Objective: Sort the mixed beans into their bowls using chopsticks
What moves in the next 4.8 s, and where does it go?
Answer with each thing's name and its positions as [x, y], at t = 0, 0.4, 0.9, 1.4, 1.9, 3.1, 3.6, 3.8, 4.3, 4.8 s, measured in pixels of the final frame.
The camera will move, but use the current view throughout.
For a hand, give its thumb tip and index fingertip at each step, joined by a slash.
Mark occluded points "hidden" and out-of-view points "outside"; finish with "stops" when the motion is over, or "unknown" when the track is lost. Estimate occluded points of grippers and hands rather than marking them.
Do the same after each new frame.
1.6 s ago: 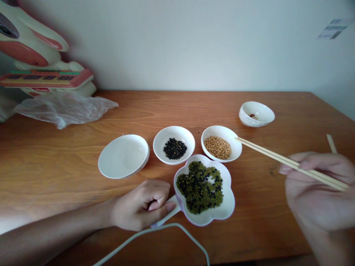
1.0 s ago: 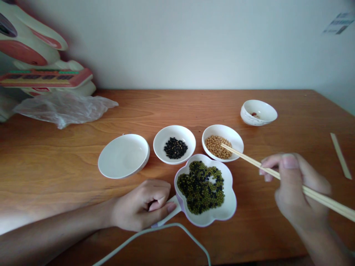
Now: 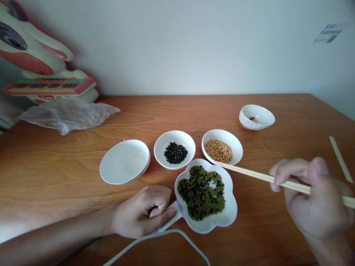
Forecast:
pair of wooden chopsticks: [286, 183] [257, 217] [279, 208] [267, 220] [277, 210] [251, 171] [279, 167] [282, 161] [275, 159] [154, 175]
white bowl of yellow soybeans: [222, 148] [222, 148] [222, 148] [222, 148] [222, 148] [228, 148] [255, 144] [265, 142] [271, 139] [272, 141]
right hand: [309, 162]/[276, 183] [231, 196]/[230, 211] [273, 183]/[260, 217] [243, 200]/[238, 221] [286, 187]/[270, 220] [233, 169]/[246, 176] [258, 161]/[270, 167] [263, 155]/[274, 162] [252, 153]/[263, 155] [148, 172]/[147, 174]

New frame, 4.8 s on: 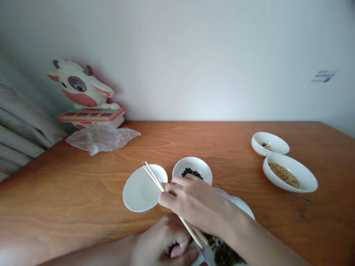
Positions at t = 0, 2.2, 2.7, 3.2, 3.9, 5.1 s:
pair of wooden chopsticks: [175, 205] [244, 189] [303, 214] [317, 210] [349, 225] [307, 258]
white bowl of black beans: [192, 170] [246, 170] [245, 177] stops
empty white bowl: [145, 188] [204, 172] stops
flower-shaped handled dish of mixed beans: [227, 240] hidden hidden [236, 238] [236, 238] [231, 239]
right hand: [169, 201]/[167, 203] [229, 184]/[233, 189] [295, 197]/[269, 204] [293, 196]/[280, 186] [325, 206]/[286, 203] [278, 237]/[261, 247]

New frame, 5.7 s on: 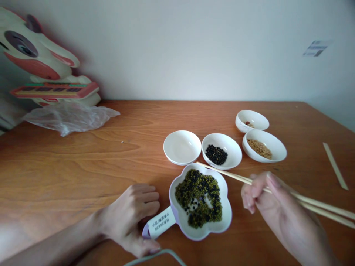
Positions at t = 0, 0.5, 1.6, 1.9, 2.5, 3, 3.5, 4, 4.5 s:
pair of wooden chopsticks: [276, 193] [281, 196] [268, 202] [272, 209] [231, 203] [212, 184] [221, 171] [215, 168] [230, 175]
left hand: [161, 249]/[147, 226] [164, 223]/[154, 213] [160, 212]/[162, 194] [155, 203]/[163, 184] [165, 172]/[171, 156] [166, 167]/[174, 160] [165, 175]/[174, 169] [163, 176]/[176, 165] [162, 224]/[158, 210]
right hand: [271, 177]/[254, 200] [287, 177]/[255, 189] [300, 205]/[279, 213] [270, 239]/[269, 241] [215, 204]/[227, 213] [206, 182]/[205, 192] [215, 169]/[217, 177] [214, 164]/[212, 171] [213, 168]/[223, 178]

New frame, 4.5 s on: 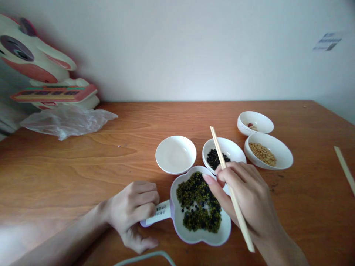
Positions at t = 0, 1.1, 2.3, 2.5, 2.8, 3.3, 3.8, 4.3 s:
pair of wooden chopsticks: [231, 186] [279, 186] [247, 220] [251, 223] [260, 204] [255, 215] [253, 216] [252, 226]
left hand: [157, 237]/[152, 222] [163, 181]/[150, 194] [163, 186]/[149, 198] [163, 192]/[147, 200] [164, 195]/[150, 202] [163, 193]/[152, 203] unknown
right hand: [212, 178]/[223, 189] [282, 181]/[262, 176] [215, 205]/[210, 217] [223, 202]/[212, 216] [258, 188]/[236, 196] [252, 201]/[228, 208] [243, 201]/[224, 209] [225, 207]/[228, 221]

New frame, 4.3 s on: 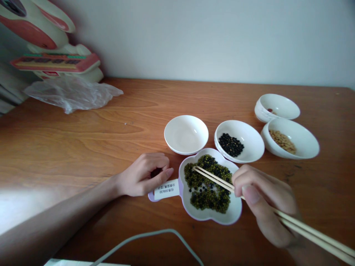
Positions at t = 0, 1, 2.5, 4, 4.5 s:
pair of wooden chopsticks: [272, 211] [271, 211] [277, 195] hidden hidden
right hand: [240, 189]/[241, 202] [261, 188]/[237, 203] [297, 182]/[244, 188] unknown

